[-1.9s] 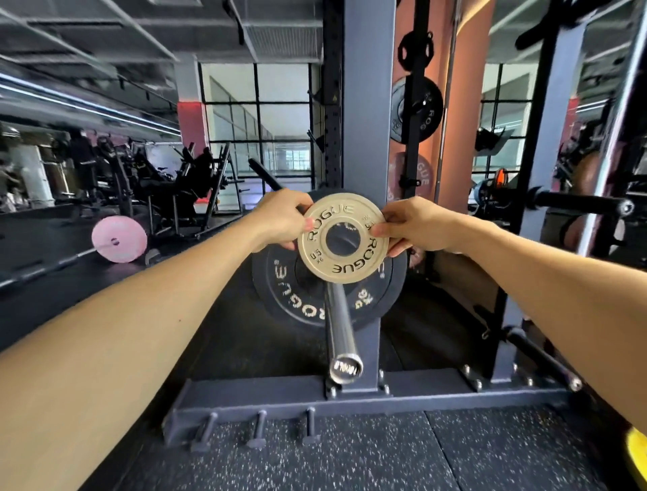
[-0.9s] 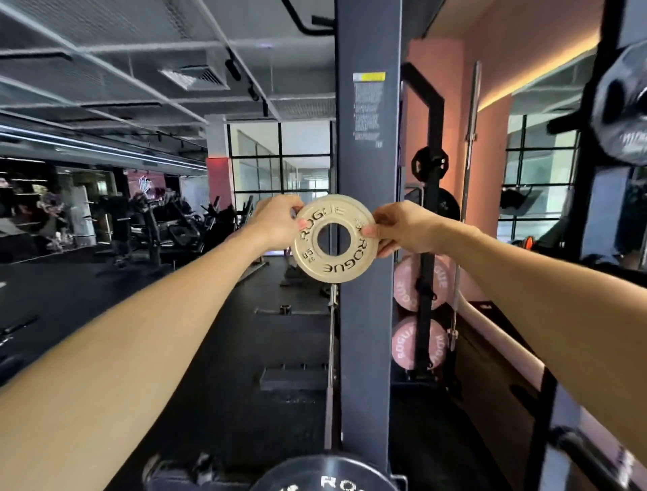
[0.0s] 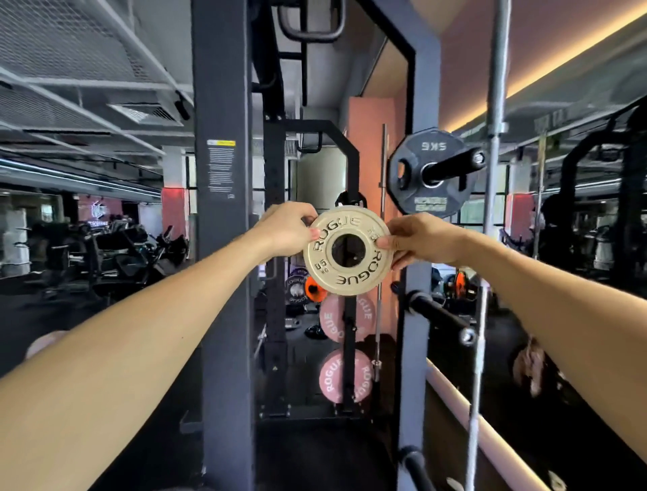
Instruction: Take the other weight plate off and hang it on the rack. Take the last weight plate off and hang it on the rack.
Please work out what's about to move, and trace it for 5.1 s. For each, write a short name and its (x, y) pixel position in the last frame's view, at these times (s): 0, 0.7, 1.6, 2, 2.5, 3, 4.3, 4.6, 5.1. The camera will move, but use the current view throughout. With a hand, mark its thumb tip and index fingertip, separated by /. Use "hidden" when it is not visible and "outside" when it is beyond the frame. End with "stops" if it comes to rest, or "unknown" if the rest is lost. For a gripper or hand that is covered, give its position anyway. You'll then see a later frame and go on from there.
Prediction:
small cream Rogue weight plate: (349, 250) (552, 200) (463, 168) (444, 175) (451, 174) (451, 174) hidden hidden hidden
left hand: (321, 230)/(322, 227) (493, 179)/(492, 176) (432, 152)/(432, 153) (418, 162)/(409, 152) (414, 203)/(408, 192) (396, 271)/(383, 262) outside (16, 312)/(20, 289) (64, 442)/(71, 412)
right hand: (378, 244)/(378, 247) (551, 192)/(543, 197) (471, 165)/(476, 168) (451, 173)/(462, 180) (462, 190)/(471, 196) (466, 276)/(465, 270) (79, 300)/(106, 289) (124, 306)/(148, 296) (167, 429)/(193, 404)

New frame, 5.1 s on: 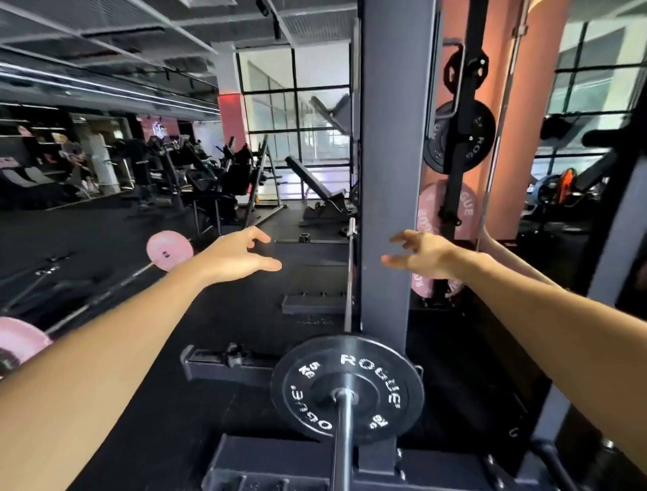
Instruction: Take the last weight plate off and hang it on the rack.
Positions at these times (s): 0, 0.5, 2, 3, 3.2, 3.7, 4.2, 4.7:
black Rogue 5 kg bumper plate: (347, 391) (347, 391) (345, 413) outside outside outside (343, 483) (370, 198)
left hand: (283, 267)/(273, 245) (315, 400)/(305, 372) (310, 401)/(283, 370) outside outside outside (267, 477)/(230, 386) (266, 113)/(202, 58)
right hand: (379, 264)/(388, 247) (390, 400)/(399, 381) (378, 403)/(410, 378) outside outside outside (423, 484)/(440, 415) (489, 104)/(500, 68)

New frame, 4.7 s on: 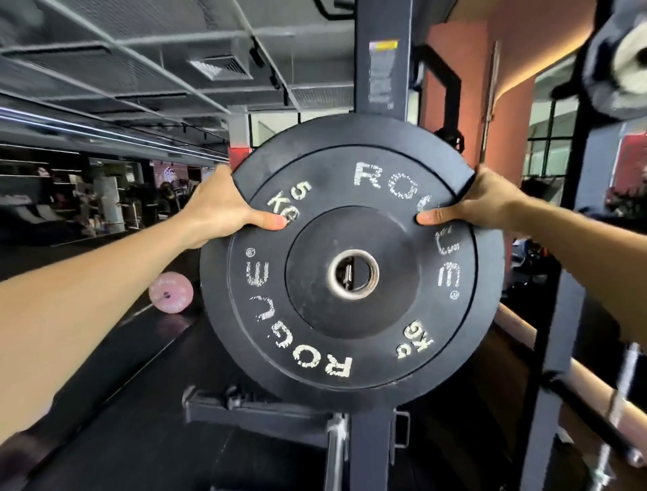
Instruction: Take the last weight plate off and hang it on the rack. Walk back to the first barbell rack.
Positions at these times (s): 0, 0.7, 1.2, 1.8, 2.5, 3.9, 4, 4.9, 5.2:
black Rogue 5 kg bumper plate: (353, 268) (536, 161) outside outside (631, 210) (636, 219) (636, 219) hidden hidden
left hand: (291, 219)/(254, 185) (487, 79)/(401, 53) outside outside/(616, 157) (579, 194)/(548, 172) outside outside unknown
right hand: (418, 221)/(434, 189) outside/(642, 57) outside outside outside outside outside outside outside

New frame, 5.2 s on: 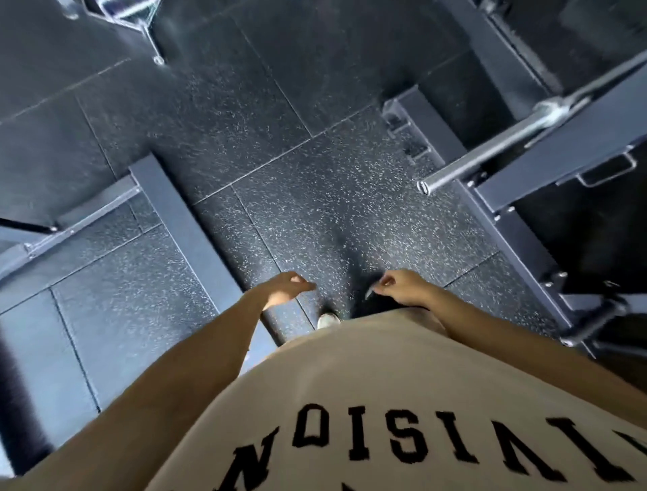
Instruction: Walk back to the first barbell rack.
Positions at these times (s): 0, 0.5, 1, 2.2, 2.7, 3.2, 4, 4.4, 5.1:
left hand: (318, 286)/(306, 290) (268, 145)/(259, 159) (238, 9)/(231, 26) outside outside outside outside outside outside
right hand: (374, 291)/(381, 289) (336, 136)/(345, 145) (296, 10)/(306, 20) outside outside outside outside outside outside

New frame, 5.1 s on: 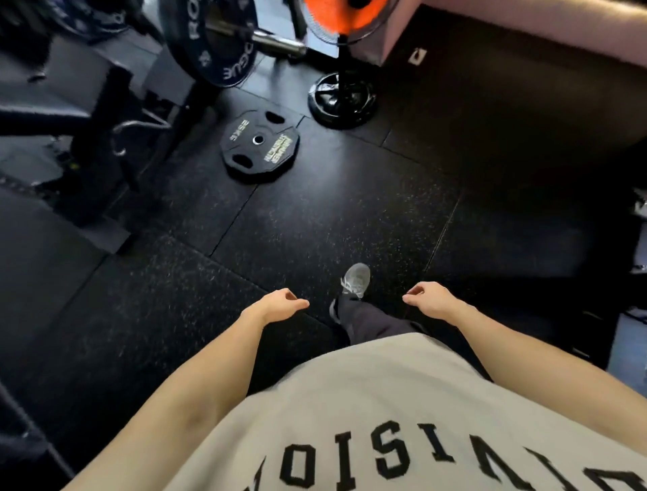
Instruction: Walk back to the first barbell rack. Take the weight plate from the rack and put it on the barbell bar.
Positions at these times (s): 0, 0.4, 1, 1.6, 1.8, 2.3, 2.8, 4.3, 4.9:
left hand: (309, 296)/(297, 300) (333, 166)/(322, 171) (385, 41)/(374, 46) outside outside outside outside unknown
right hand: (402, 292)/(406, 293) (412, 183)/(417, 188) (449, 61)/(452, 70) outside outside outside outside unknown

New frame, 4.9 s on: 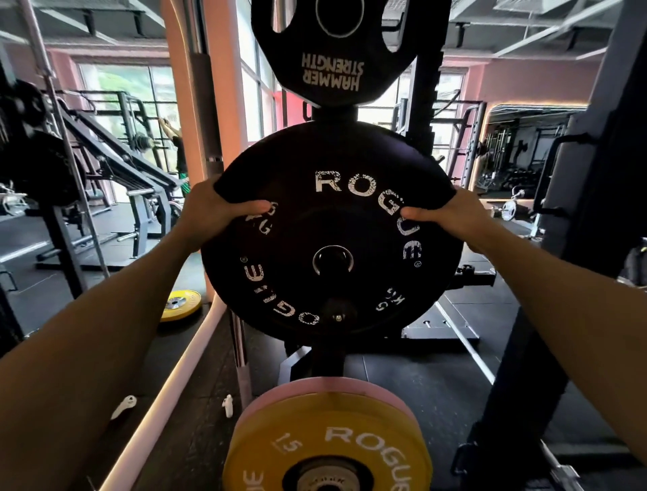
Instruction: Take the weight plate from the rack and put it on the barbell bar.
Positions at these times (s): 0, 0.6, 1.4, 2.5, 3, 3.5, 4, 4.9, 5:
black Rogue 5 kg bumper plate: (333, 246) (375, 386) hidden hidden hidden outside outside outside outside
left hand: (269, 204)/(248, 190) (236, 269)/(188, 256) unknown
right hand: (402, 212)/(418, 197) (487, 280)/(475, 248) unknown

